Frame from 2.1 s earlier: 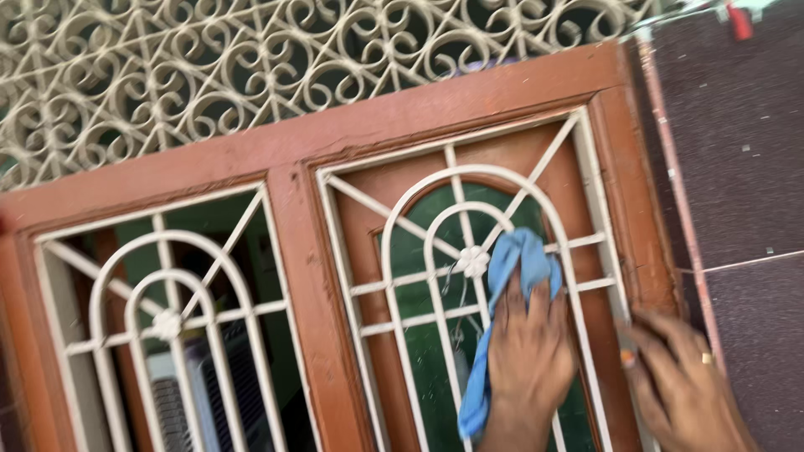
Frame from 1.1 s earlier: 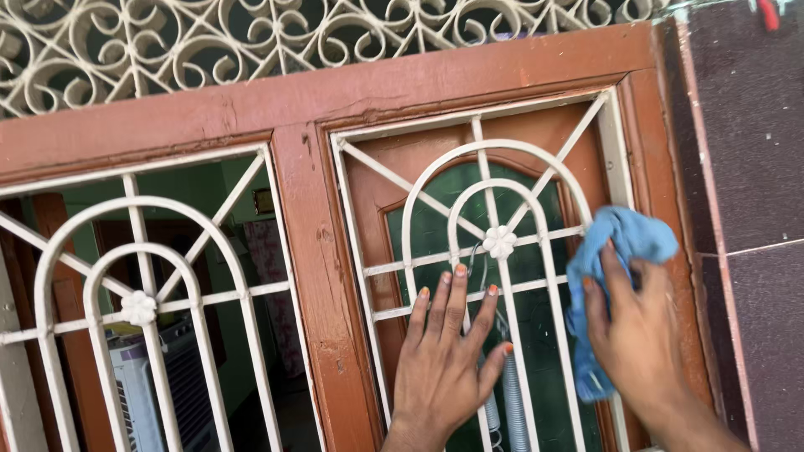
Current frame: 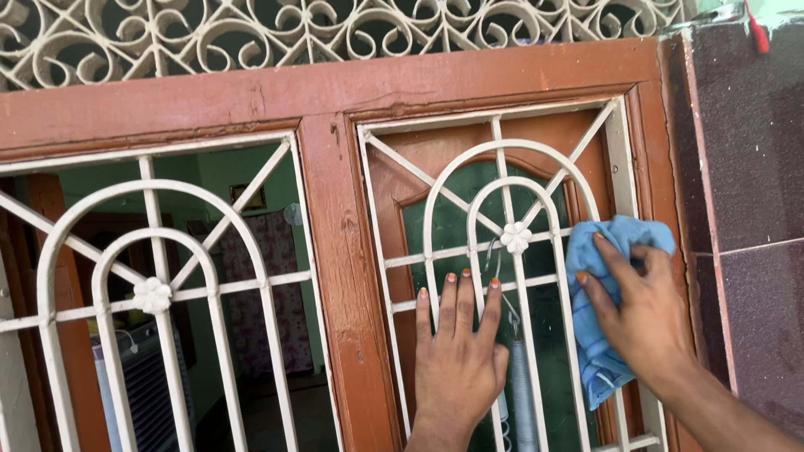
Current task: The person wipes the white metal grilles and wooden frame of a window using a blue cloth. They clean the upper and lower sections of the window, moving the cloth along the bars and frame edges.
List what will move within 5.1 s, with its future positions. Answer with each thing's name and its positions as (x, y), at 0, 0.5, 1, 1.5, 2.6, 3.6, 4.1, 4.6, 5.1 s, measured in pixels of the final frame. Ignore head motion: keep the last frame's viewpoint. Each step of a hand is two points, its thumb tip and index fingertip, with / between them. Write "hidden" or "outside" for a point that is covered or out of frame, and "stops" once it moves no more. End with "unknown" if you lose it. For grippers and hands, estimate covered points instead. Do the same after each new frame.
blue cloth: (609, 270) (625, 353) (621, 442) outside (618, 369) (530, 441) (440, 300) (405, 243) (420, 212)
left hand: (494, 342)/(490, 285) (495, 350)/(491, 292) (485, 373)/(486, 319) (480, 367)/(480, 318) (489, 370)/(487, 323) (483, 377)/(459, 325) (471, 364)/(409, 323) (476, 360)/(394, 325) (468, 354)/(400, 321)
right hand: (589, 287)/(603, 247) (612, 382)/(603, 333) outside/(594, 418) outside (596, 405)/(607, 349) outside/(506, 432) (471, 350)/(438, 308) (434, 293)/(407, 250) (435, 270)/(402, 236)

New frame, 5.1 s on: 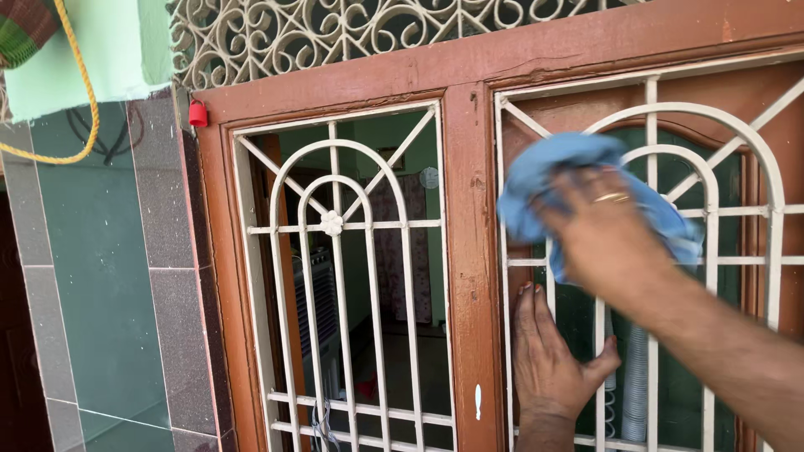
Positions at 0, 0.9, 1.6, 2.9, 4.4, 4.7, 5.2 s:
blue cloth: (572, 182) (680, 98) (584, 77) (550, 315) (550, 365) (542, 405) (555, 413)
left hand: (607, 341)/(534, 289) (600, 341)/(529, 292) (612, 358)/(539, 302) (535, 405)/(515, 373) (499, 364)/(509, 336) (510, 415)/(528, 393) (556, 379)/(551, 346)
right hand: (577, 244)/(547, 205) (684, 143)/(663, 99) (556, 117)/(546, 89) (521, 299)/(520, 282) (511, 380)/(517, 346) (505, 422)/(522, 391) (503, 414)/(517, 389)

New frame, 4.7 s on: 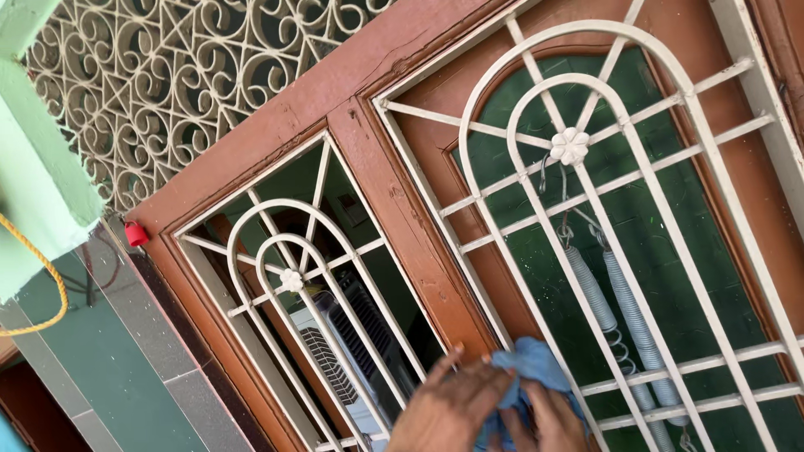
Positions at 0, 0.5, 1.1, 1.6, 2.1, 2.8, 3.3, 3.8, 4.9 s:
blue cloth: (528, 374) (545, 374) (519, 356) (572, 422) outside (759, 422) (615, 301) (355, 326) (332, 306)
left hand: (492, 402)/(504, 372) (522, 352)/(511, 317) (511, 406)/(509, 376) outside/(560, 429) outside outside (488, 354)/(502, 332) (361, 332)/(334, 323) (350, 295)/(329, 281)
right hand: (504, 400)/(512, 362) (507, 388)/(515, 356) (529, 399)/(517, 356) outside/(572, 420) outside (786, 417)/(766, 378) (618, 312)/(615, 282) (370, 306)/(374, 287) (336, 239)/(321, 226)

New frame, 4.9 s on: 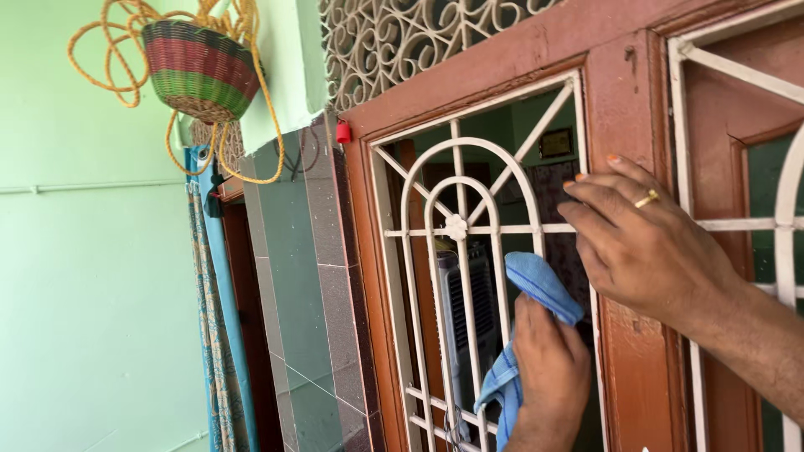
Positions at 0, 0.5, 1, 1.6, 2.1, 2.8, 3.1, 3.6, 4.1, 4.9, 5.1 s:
blue cloth: (530, 308) (541, 304) (437, 322) (472, 227) (535, 253) (514, 241) (505, 251) (456, 247) (538, 250) (420, 136) (423, 124)
left hand: (561, 309)/(542, 275) (554, 283)/(551, 295) (417, 326)/(411, 309) (503, 233)/(467, 203) (540, 146)/(525, 127) (495, 107)/(485, 115) (517, 138)/(511, 125) (446, 164)/(447, 149) (558, 200)/(521, 150) (461, 145)/(437, 108) (433, 116)/(413, 115)
right hand: (586, 229)/(573, 203) (601, 229)/(592, 209) (592, 201)/(585, 194) (601, 217)/(601, 199) (610, 228)/(604, 202) (612, 220)/(607, 204) (607, 220)/(602, 206) (609, 223)/(607, 209) (597, 245)/(601, 198) (575, 257)/(574, 186) (570, 241)/(579, 171)

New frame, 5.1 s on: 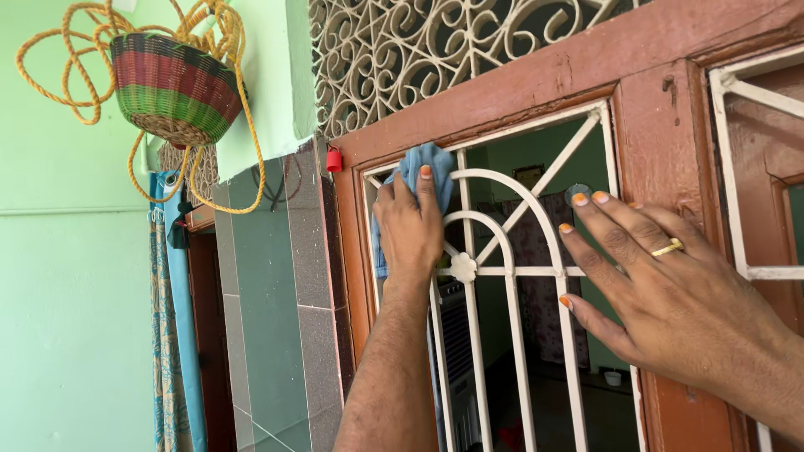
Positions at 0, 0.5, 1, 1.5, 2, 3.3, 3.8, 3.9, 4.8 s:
blue cloth: (415, 182) (456, 174) (477, 181) (476, 180) (445, 174) (446, 204) (499, 212) (436, 218) (455, 251)
left hand: (425, 176)/(403, 173) (470, 176)/(449, 154) (474, 177)/(464, 166) (476, 182)/(460, 167) (428, 166)/(424, 164) (463, 208)/(459, 178) (506, 226)/(507, 186) (445, 226)/(434, 195) (463, 246)/(454, 224)
right hand: (574, 307)/(577, 235) (539, 225)/(545, 162) (546, 219)/(548, 159) (541, 226)/(546, 161) (543, 228)/(549, 164) (543, 226)/(549, 166) (541, 226)/(544, 162) stops

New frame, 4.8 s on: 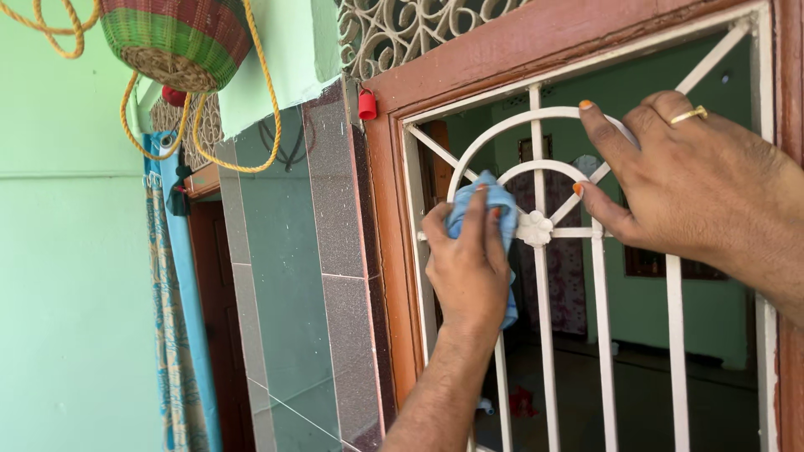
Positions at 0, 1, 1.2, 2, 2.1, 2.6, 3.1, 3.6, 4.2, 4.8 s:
blue cloth: (485, 220) (594, 128) (613, 98) (611, 211) (583, 196) (645, 187) (655, 236) (656, 256) (753, 166) (469, 80)
left hand: (495, 213)/(485, 185) (544, 187)/(509, 146) (544, 189)/(493, 147) (497, 195)/(487, 170) (496, 193)/(484, 166) (491, 192)/(485, 165) (491, 196)/(484, 165) (495, 198)/(487, 167) (496, 194)/(487, 166) (486, 207)/(478, 172)
right hand: (594, 193)/(608, 105) (588, 165)/(568, 102) (614, 150)/(594, 87) (619, 258)/(594, 204) (608, 220)/(559, 179) (636, 199)/(623, 155) (651, 246)/(639, 178) (683, 303)/(667, 238) (728, 168)/(751, 93) (490, 114)/(466, 76)

